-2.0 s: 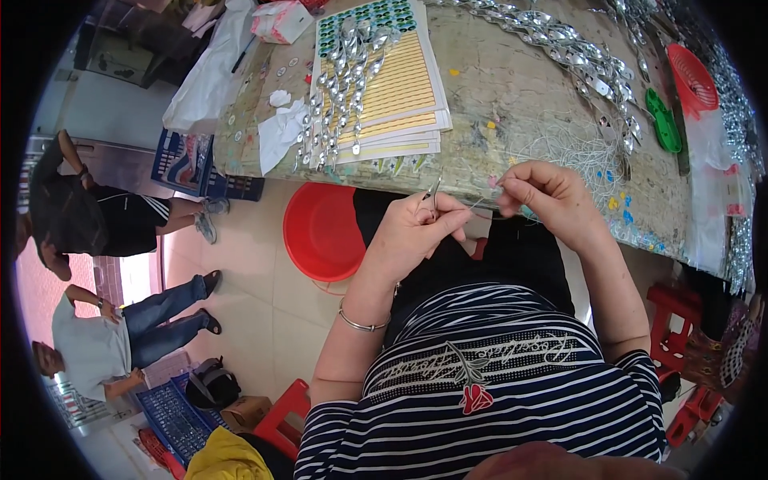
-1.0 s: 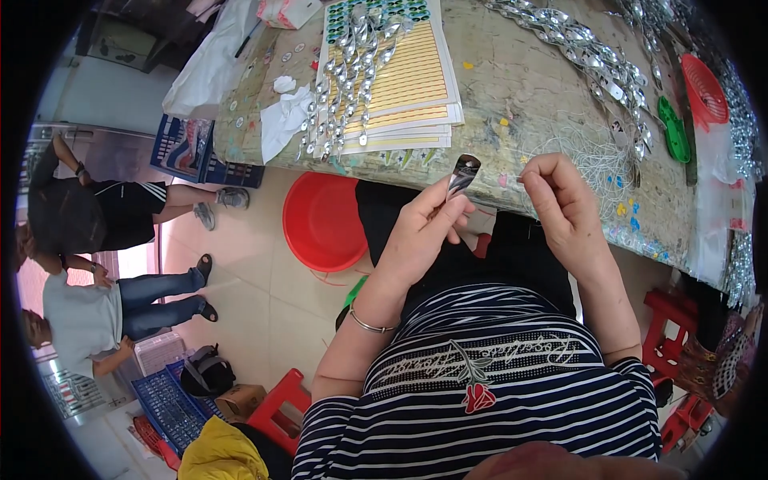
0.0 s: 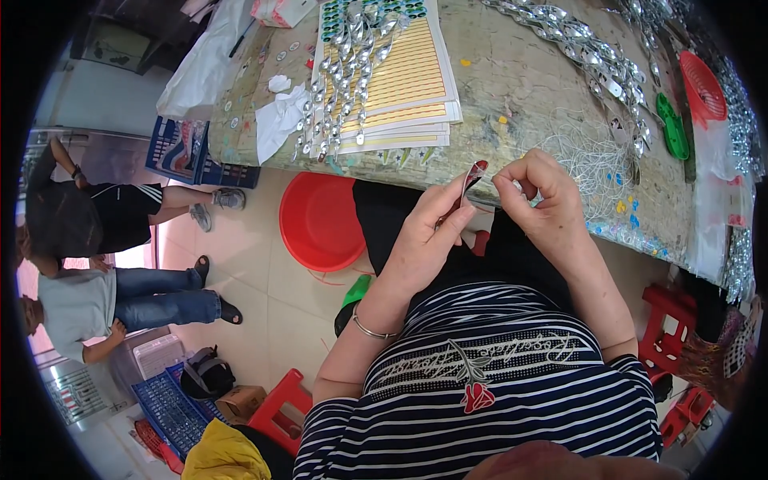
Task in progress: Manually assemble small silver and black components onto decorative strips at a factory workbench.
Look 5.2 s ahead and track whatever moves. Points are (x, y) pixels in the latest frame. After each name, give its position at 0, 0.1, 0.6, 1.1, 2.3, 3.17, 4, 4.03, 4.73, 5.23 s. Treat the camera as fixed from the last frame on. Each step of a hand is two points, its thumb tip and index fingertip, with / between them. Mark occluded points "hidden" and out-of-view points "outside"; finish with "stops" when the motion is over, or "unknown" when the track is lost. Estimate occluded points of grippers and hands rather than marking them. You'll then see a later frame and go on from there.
silver spiral strip: (467, 187) (467, 188) (466, 198) (466, 200) (457, 213) (352, 260) (372, 252) stops
thin silver string: (490, 181) (490, 182) (493, 171) (492, 168) (479, 192) (461, 216) (478, 198) (478, 198) (478, 208) (472, 205)
left hand: (471, 213)/(471, 176) (470, 214)/(468, 175) (473, 220)/(472, 177) (474, 223)/(475, 178) (464, 229)/(475, 192) (432, 214)/(437, 206) (468, 206)/(474, 200) (468, 208)/(474, 203) (471, 227)/(478, 227) (468, 227)/(476, 227)
right hand: (502, 184)/(509, 184) (500, 185)/(509, 185) (499, 184)/(500, 173) (503, 184)/(499, 157) (490, 192)/(486, 189) (495, 223)/(492, 216) (493, 202)/(495, 200) (494, 201)/(496, 199) (507, 177)/(497, 186) (491, 188)/(480, 194)

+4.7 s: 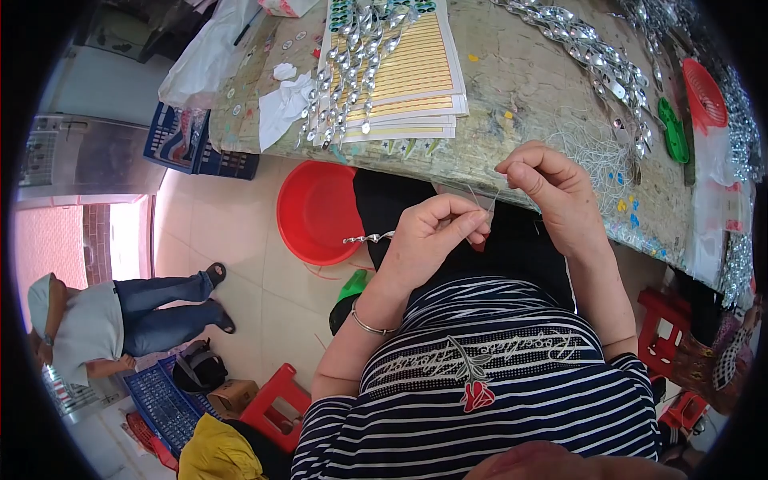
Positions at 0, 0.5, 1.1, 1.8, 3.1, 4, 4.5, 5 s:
thin silver string: (485, 198) (479, 195) (476, 207) (474, 195) (490, 209) (482, 200) (477, 209) (470, 203)
left hand: (477, 218)/(484, 218) (474, 217)/(481, 218) (477, 226)/(482, 226) (468, 208)/(470, 200) (463, 220)/(463, 214) (466, 208)/(471, 207) (475, 219)/(476, 221) (466, 217)/(469, 213)
right hand: (515, 168)/(504, 176) (498, 178)/(487, 184) (484, 202)/(480, 201) (489, 193)/(480, 193) (515, 197)/(512, 206) (484, 226)/(487, 216) (482, 201)/(480, 205) (486, 213)/(482, 204)

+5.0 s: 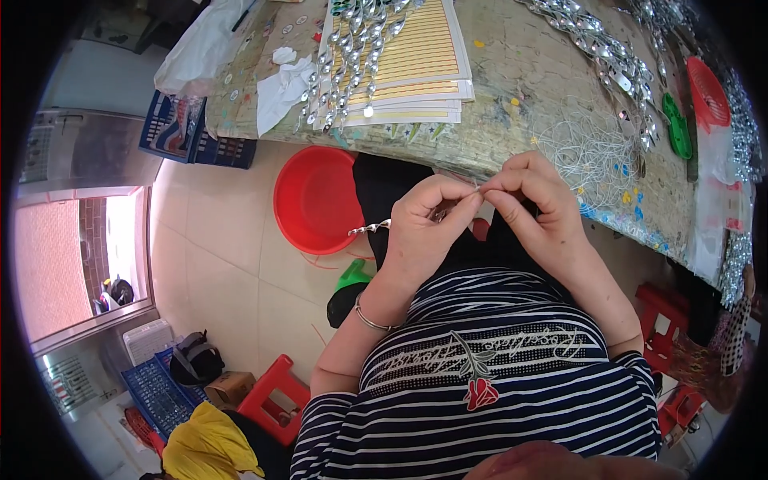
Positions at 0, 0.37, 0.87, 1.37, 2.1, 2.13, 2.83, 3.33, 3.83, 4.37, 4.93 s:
silver spiral strip: (383, 224) (385, 225) (386, 223) (383, 227) (382, 228) (382, 227) (392, 252) (406, 156) (347, 36) hidden hidden
thin silver string: (479, 188) (483, 189) (482, 187) (482, 190) (490, 195) (493, 193) (520, 200) hidden hidden hidden hidden
silver spiral strip: hidden hidden hidden hidden hidden hidden hidden hidden hidden (649, 61) (610, 137)
left hand: (474, 203)/(477, 199) (476, 203)/(479, 195) (475, 202)/(478, 194) (473, 200)/(479, 195) (474, 207)/(477, 197) (475, 209)/(478, 201) (486, 241)/(494, 227) (389, 177)/(397, 170) (343, 57)/(341, 38) (367, 55)/(355, 29) (540, 133)/(542, 85)
right hand: (495, 199)/(491, 189) (496, 197)/(493, 185) (490, 195)/(494, 185) (491, 195)/(493, 189) (500, 185)/(496, 186) (505, 183)/(500, 184) (579, 122)/(574, 129) (611, 96)/(603, 101) (591, 44)/(594, 37) (653, 49)/(646, 46) (641, 110)/(625, 105)

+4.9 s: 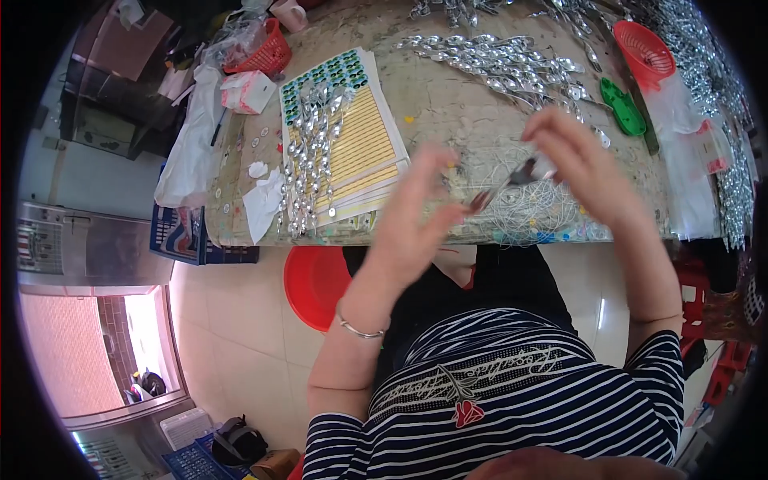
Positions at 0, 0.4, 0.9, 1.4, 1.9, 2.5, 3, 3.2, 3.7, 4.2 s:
silver spiral strip: (518, 178) (451, 236) (428, 242) (429, 228) (419, 234) (362, 236) (408, 234) (407, 232) (417, 223) (424, 235)
thin silver string: hidden (518, 149) (504, 139) (474, 238) (466, 241) (445, 217) (445, 238) (455, 245) (457, 223) (455, 219)
left hand: (453, 202)/(444, 159) (452, 249)/(459, 245) (433, 251)/(441, 242) (459, 234)/(462, 225) (449, 236)/(448, 214) (399, 230)/(406, 228) (435, 237)/(441, 241) (435, 239)/(438, 242) (421, 235)/(427, 212) (439, 252)/(423, 210)
right hand: (540, 137)/(528, 138) (521, 139)/(517, 135) (505, 123)/(508, 122) (467, 219)/(469, 221) (467, 221)/(469, 224) (494, 200)/(495, 201) (453, 241)/(450, 234) (459, 239)/(457, 239) (465, 216)/(461, 218) (463, 218)/(465, 219)

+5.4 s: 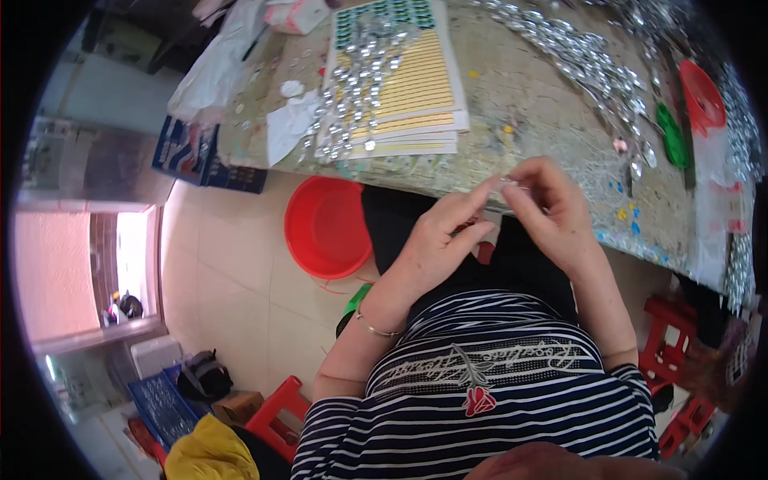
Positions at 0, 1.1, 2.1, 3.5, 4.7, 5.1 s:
silver spiral strip: (462, 223) (389, 268) (389, 270) (393, 265) stops
thin silver string: (506, 184) (514, 221) (504, 221) (506, 217) (504, 218) (508, 226)
left hand: (487, 230)/(493, 181) (505, 220)/(506, 221) (493, 229)/(502, 228) (492, 232)/(501, 231) (494, 230)/(499, 228) (496, 238)/(502, 233)
right hand: (513, 192)/(515, 182) (510, 196)/(507, 201) (521, 220)/(518, 219) (516, 213)/(511, 208) (527, 213)/(511, 211) (522, 227)/(508, 222)

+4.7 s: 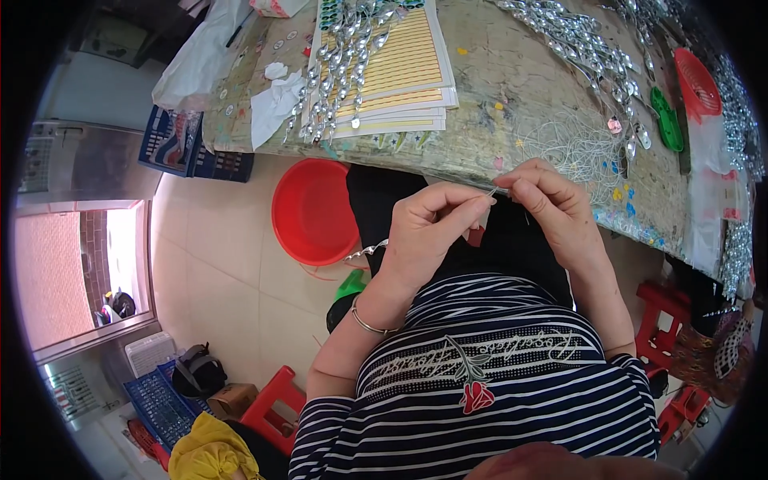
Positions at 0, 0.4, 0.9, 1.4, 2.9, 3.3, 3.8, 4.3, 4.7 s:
right hand: (517, 186)/(501, 185) (513, 201)/(498, 196) (509, 200)/(501, 197) (504, 198)/(500, 203) (494, 213)/(496, 206) (493, 196)/(491, 197) (507, 198)/(499, 194) (499, 207)/(496, 196) (497, 203)/(502, 197)

